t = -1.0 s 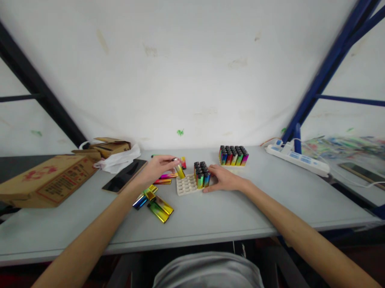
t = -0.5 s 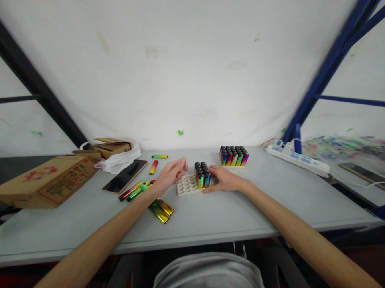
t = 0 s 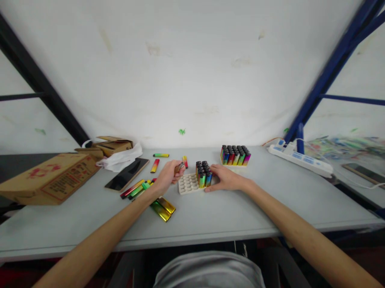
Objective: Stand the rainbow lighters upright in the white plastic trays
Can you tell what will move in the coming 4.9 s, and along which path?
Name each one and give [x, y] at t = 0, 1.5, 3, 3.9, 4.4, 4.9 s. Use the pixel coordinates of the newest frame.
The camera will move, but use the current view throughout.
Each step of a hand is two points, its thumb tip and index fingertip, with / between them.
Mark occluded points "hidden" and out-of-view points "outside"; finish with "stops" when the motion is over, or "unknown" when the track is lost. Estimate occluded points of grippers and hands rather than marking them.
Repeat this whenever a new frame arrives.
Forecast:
gold rainbow lighter: [179, 168] [192, 169] stops
red rainbow lighter: [185, 162] [185, 162] [181, 161] [175, 165] [178, 164] [189, 172]
left hand: [184, 163]/[180, 172] [193, 170]/[194, 167] [183, 158]/[181, 156] [182, 164]/[175, 172] [187, 162]/[183, 162] [191, 165]/[194, 168]

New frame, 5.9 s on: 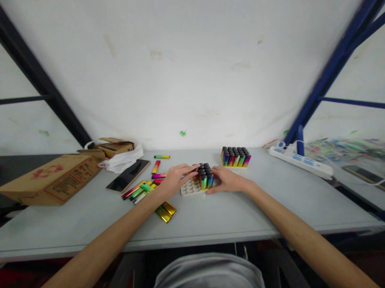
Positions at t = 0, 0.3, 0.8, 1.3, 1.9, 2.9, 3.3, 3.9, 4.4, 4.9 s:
green rainbow lighter: [162, 157] [162, 157] [162, 157] [162, 157] [164, 157] [184, 162] [184, 170] [186, 169] [200, 175] [200, 172]
magenta rainbow lighter: [160, 175] [160, 175] [160, 175] [167, 170] [164, 172] stops
left hand: [197, 173]/[201, 167] [197, 178]/[197, 161] [164, 198]/[167, 179] [171, 179]/[173, 170] [162, 159]/[165, 155] [191, 159]/[190, 163] [188, 158]/[185, 175] [189, 160]/[190, 169] [200, 176]/[203, 173] [203, 177]/[201, 169]

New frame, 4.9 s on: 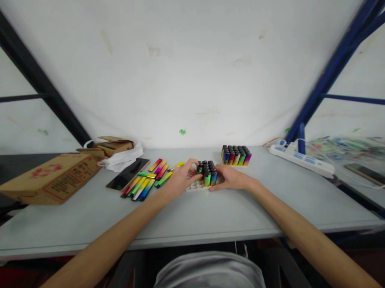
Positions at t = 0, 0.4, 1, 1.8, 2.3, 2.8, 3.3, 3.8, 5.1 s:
gold rainbow lighter: [178, 166] [176, 166] [178, 156] [181, 158] [180, 165] [187, 165] [199, 175] stops
red rainbow lighter: [160, 167] [160, 167] [160, 167] [160, 167] [160, 167] [160, 167] [160, 167] [160, 167] [167, 162]
left hand: [202, 176]/[201, 167] [181, 166]/[178, 166] [178, 158]/[178, 157] [189, 158]/[184, 168] [189, 163]/[179, 172] [191, 162]/[190, 166] [200, 173]/[199, 170] [203, 177]/[199, 175] [172, 165]/[169, 165]

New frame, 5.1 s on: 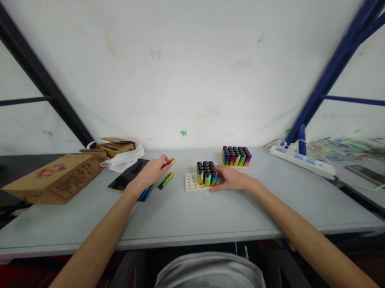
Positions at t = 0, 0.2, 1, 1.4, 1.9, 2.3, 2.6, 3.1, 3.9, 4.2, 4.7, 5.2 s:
red rainbow lighter: [168, 163] [177, 160] [179, 167] [180, 167] [196, 174] [202, 180] stops
red rainbow lighter: [157, 166] [157, 166] [157, 166] [157, 166] [157, 166] [157, 166] [157, 166] [159, 163] [168, 159] [171, 151] [176, 161] [174, 168]
left hand: [173, 166]/[170, 166] [183, 161]/[182, 159] [182, 154]/[183, 171] [185, 159]/[181, 172] [199, 173]/[200, 173] [203, 180]/[205, 176] [204, 182]/[206, 171] [161, 161]/[159, 163] [166, 151]/[165, 156] [173, 156]/[168, 155] [183, 162]/[182, 163] [178, 160]/[173, 174]

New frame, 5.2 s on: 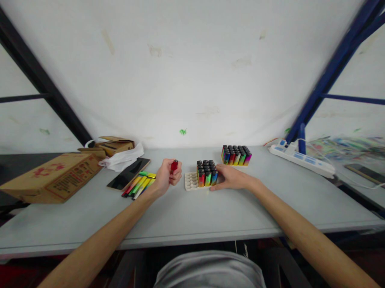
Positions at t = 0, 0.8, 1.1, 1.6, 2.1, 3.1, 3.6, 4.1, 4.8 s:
red rainbow lighter: [174, 167] [176, 166] [183, 166] [192, 169] stops
magenta rainbow lighter: [159, 166] [159, 166] [159, 166] [159, 166] [159, 166] [174, 161] [171, 161] [172, 162] [178, 165]
left hand: [177, 159]/[173, 173] [178, 156]/[179, 170] [189, 161]/[188, 166] [195, 167]/[196, 165] [192, 170]/[194, 162] [178, 157]/[171, 158] [176, 152]/[174, 165] [176, 155]/[174, 165] [183, 158]/[182, 163]

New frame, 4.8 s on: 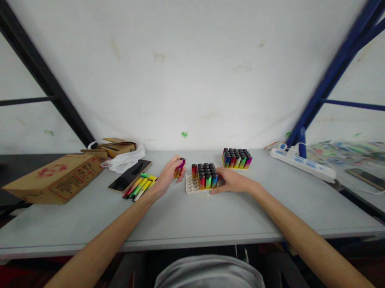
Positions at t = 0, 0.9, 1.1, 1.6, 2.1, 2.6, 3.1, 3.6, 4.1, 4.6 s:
magenta rainbow lighter: [180, 167] [195, 174] [195, 173] [195, 173] [195, 173] [195, 173] [195, 173] [195, 173] hidden hidden
green rainbow lighter: [166, 183] [166, 183] [166, 183] [166, 183] [181, 177] [183, 153] [183, 165] [183, 168] [195, 173] [198, 176]
bunch of rainbow lighters: [140, 187] [140, 187] [140, 187] [146, 186] [166, 179] [156, 180] stops
left hand: [184, 160]/[184, 166] [195, 175]/[198, 170] [195, 174]/[194, 164] [156, 187]/[159, 175] [175, 183]/[177, 176] [179, 150]/[173, 150] [183, 158]/[182, 171] [185, 161]/[184, 173] [197, 169]/[197, 169] [196, 175]/[198, 172]

